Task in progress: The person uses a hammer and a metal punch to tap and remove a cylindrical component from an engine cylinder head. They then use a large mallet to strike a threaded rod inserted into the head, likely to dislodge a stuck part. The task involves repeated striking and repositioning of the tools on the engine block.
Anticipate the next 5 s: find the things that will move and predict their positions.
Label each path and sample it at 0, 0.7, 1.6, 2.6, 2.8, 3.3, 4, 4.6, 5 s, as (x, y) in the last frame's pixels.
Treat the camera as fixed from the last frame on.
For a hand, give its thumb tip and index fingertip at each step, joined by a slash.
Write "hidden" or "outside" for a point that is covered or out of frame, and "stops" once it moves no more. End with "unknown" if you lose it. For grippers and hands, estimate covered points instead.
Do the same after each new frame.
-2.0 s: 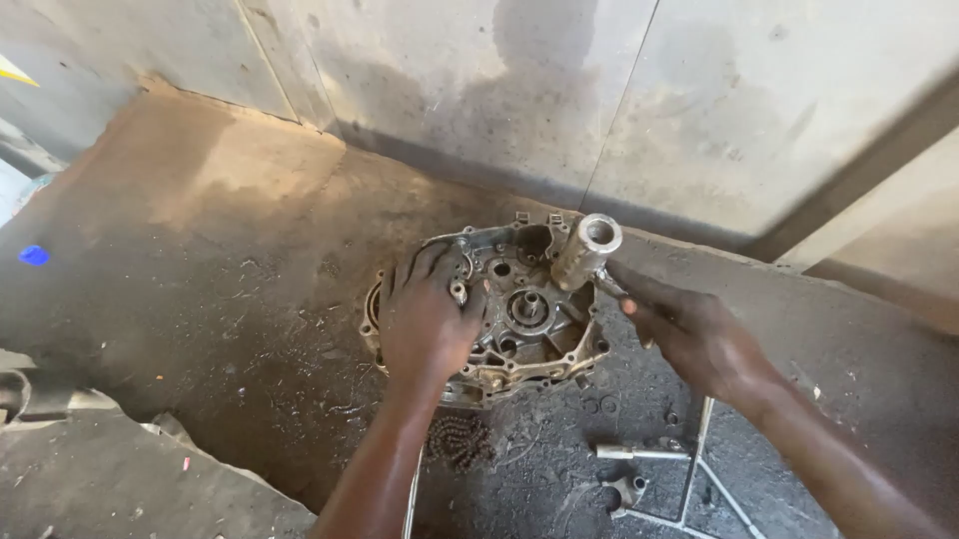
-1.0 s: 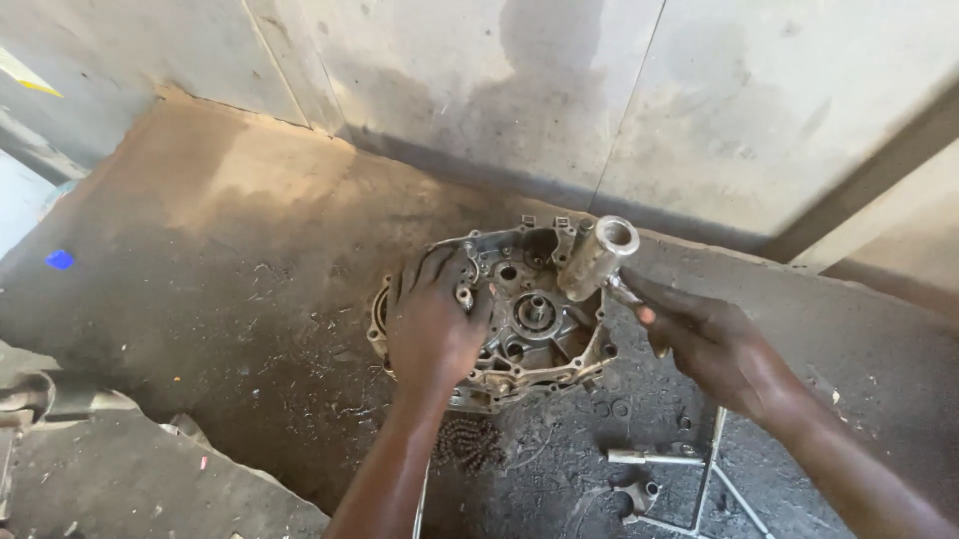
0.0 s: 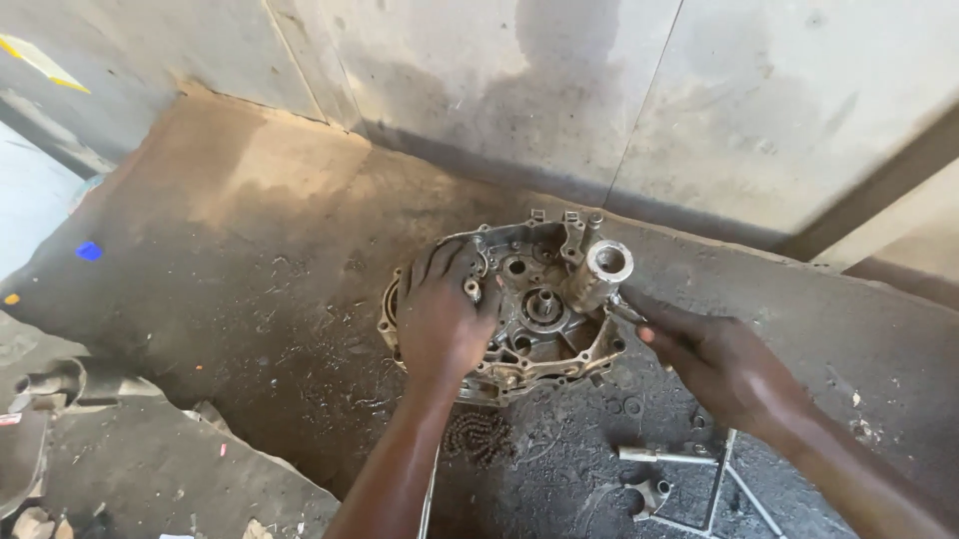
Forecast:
metal hammer with cylindrical head and rebar handle: (601, 280) (520, 304) (532, 227) (540, 267) (526, 294) (514, 306) (607, 266) (585, 268) (591, 273)
left hand: (496, 274)/(476, 245) (466, 271)/(467, 236) (453, 260)/(427, 247) (444, 262)/(425, 237) (446, 263)/(427, 234) (448, 264)/(430, 241) (448, 263)/(430, 242) (448, 256)/(434, 252) (447, 260)/(424, 245)
right hand: (648, 336)/(624, 289) (571, 360)/(550, 311) (577, 279)/(559, 263) (600, 318)/(571, 278) (585, 350)/(569, 318) (572, 352)/(544, 311) (658, 334)/(639, 281) (638, 315)/(617, 284) (637, 321)/(620, 278)

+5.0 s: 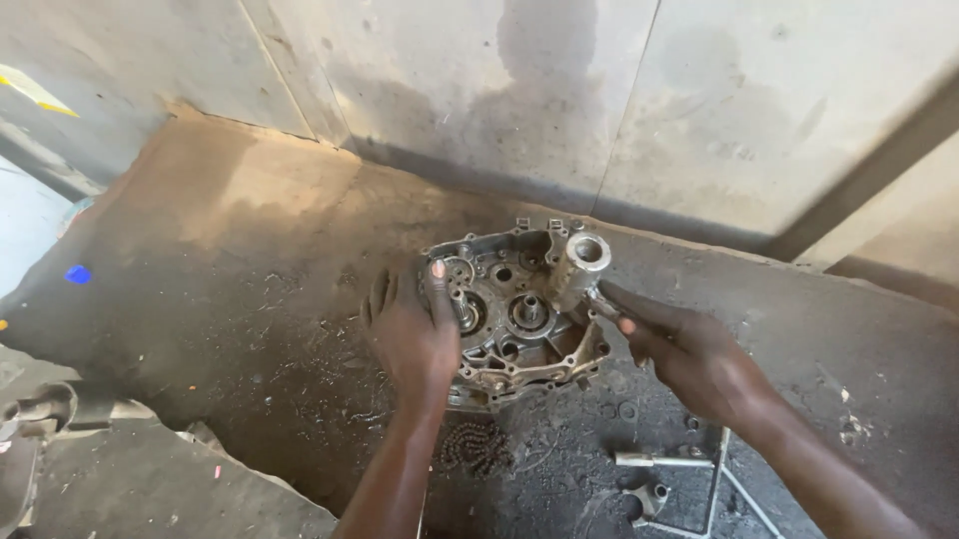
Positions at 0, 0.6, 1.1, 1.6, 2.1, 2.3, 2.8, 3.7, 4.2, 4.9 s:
metal hammer with cylindrical head and rebar handle: (580, 274) (581, 286) (528, 302) (511, 305) (593, 280) (594, 280) (579, 277) (567, 282) (561, 259) (511, 276)
right hand: (626, 319)/(608, 278) (628, 350)/(608, 303) (589, 363)/(562, 314) (561, 366)/(540, 337) (649, 343)/(628, 294) (649, 350)/(626, 297) (628, 341)/(608, 292) (607, 338)/(591, 293) (611, 305)/(591, 274) (566, 333)/(542, 286)

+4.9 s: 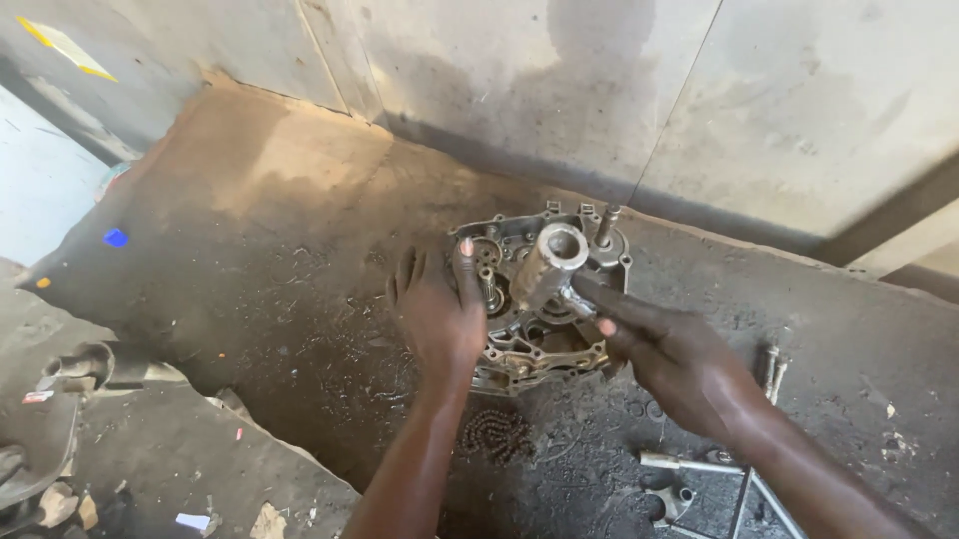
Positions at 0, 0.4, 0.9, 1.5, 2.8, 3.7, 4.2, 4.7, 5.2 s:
metal hammer with cylindrical head and rebar handle: (551, 271) (535, 295) (614, 251) (616, 269) (598, 299) (608, 261) (554, 285) (546, 285) (630, 242)
right hand: (606, 334)/(582, 283) (585, 349)/(562, 304) (660, 308)/(644, 263) (660, 333)/(642, 283) (658, 356)/(633, 312) (652, 315)/(633, 273) (610, 345)/(588, 294) (596, 347)/(580, 300) (677, 308)/(667, 256)

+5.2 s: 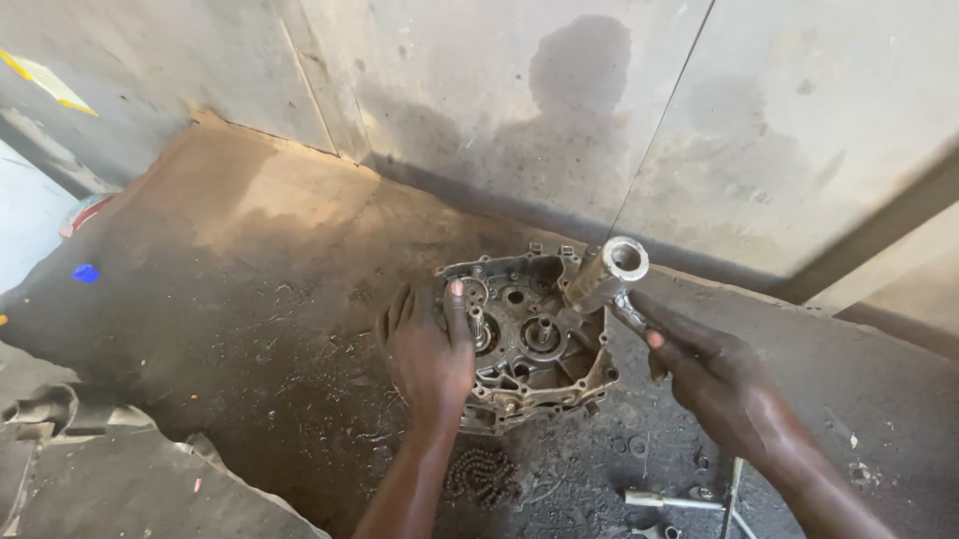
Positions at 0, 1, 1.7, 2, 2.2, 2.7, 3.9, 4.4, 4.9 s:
metal hammer with cylindrical head and rebar handle: (608, 279) (583, 301) (583, 301) (589, 291) (531, 292) (451, 320) (519, 290) (516, 316) (514, 330)
left hand: (455, 288)/(437, 279) (454, 285)/(446, 288) (414, 273)/(413, 292) (432, 276)/(436, 289) (434, 275)/(406, 274) (425, 277)/(414, 279) (432, 277)/(406, 281) (433, 279)/(428, 322) (430, 275)/(411, 321)
right hand: (654, 341)/(642, 292) (628, 355)/(608, 319) (626, 357)/(611, 310) (629, 349)/(614, 300) (577, 377)/(564, 319) (499, 379)/(481, 333) (557, 362)/(546, 303) (557, 373)/(542, 328) (562, 393)/(544, 340)

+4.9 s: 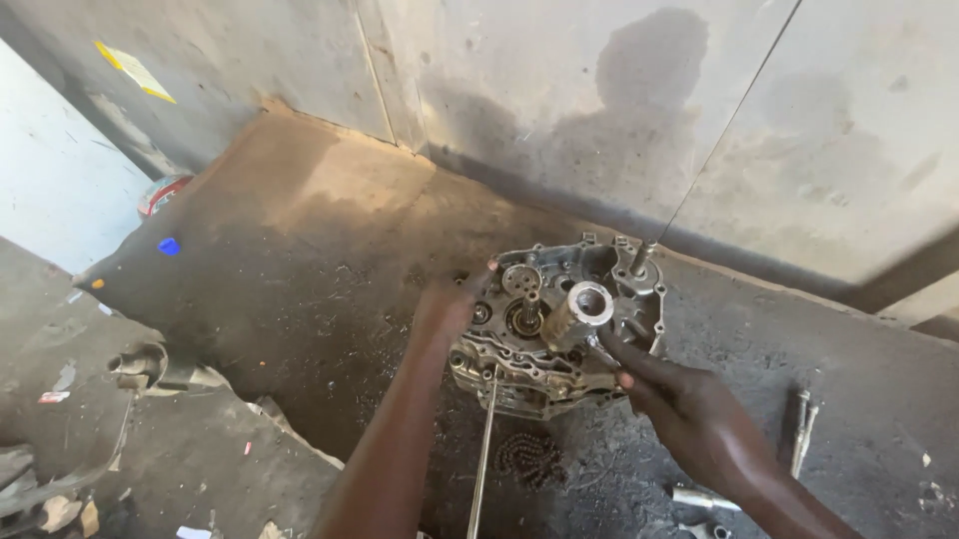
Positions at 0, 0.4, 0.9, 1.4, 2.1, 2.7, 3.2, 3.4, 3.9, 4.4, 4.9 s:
metal hammer with cylindrical head and rebar handle: (578, 319) (677, 287) (692, 293) (681, 318) (670, 335) (664, 337) (665, 337) (663, 336) (665, 337) (667, 335) (681, 339)
left hand: (492, 263)/(472, 306) (495, 262)/(468, 307) (473, 299)/(472, 299) (482, 287)/(481, 296) (502, 268)/(473, 283) (507, 267)/(471, 281) (492, 272)/(473, 290) (496, 270)/(471, 286) (498, 268)/(469, 285) (479, 279)/(468, 291) (494, 270)/(466, 285)
right hand: (625, 382)/(607, 330) (709, 371)/(706, 316) (700, 347)/(709, 318) (682, 376)/(685, 328) (672, 396)/(664, 363) (657, 407)/(667, 373) (661, 398)/(667, 370) (660, 397)/(666, 372) (658, 396)/(664, 366) (657, 393)/(663, 371) (701, 364)/(709, 331)

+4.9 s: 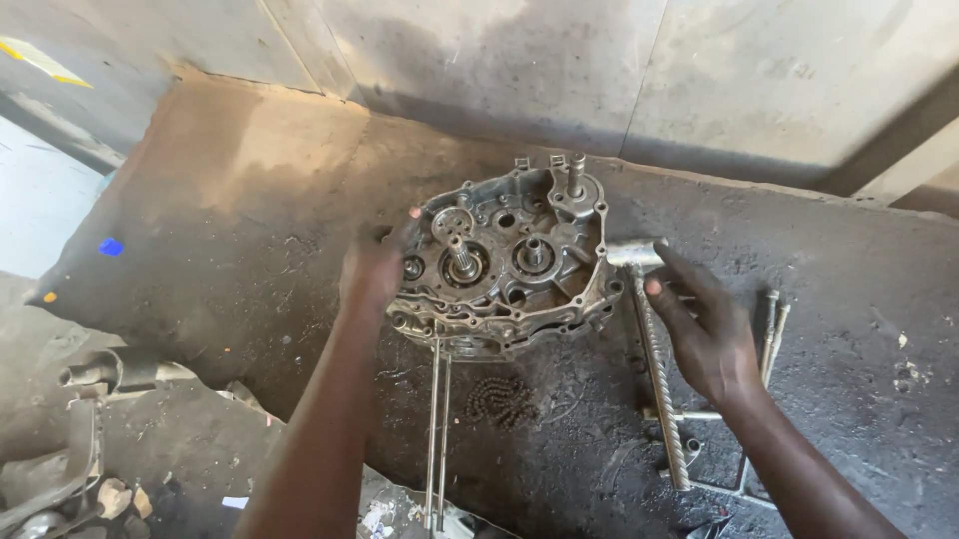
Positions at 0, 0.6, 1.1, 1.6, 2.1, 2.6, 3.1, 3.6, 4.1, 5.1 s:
metal hammer with cylindrical head and rebar handle: (634, 256) (634, 256) (634, 256) (636, 256) (655, 253) (654, 307) (694, 318) (685, 307) (691, 330) (651, 309)
left hand: (423, 218)/(405, 238) (418, 211)/(395, 257) (390, 246)/(396, 240) (489, 240)/(416, 216) (548, 218)/(492, 155) (615, 153)/(597, 139) (592, 153)/(599, 162) (588, 151)/(587, 192) (588, 152)/(591, 183) (571, 151)/(578, 181)
right hand: (648, 285)/(658, 247) (637, 336)/(639, 277) (658, 297)/(651, 272) (626, 335)/(648, 302) (678, 308)/(655, 326) (691, 377)/(664, 373) (719, 375)/(710, 391) (741, 384)/(692, 374) (714, 379)/(709, 389) (698, 369)/(666, 349)

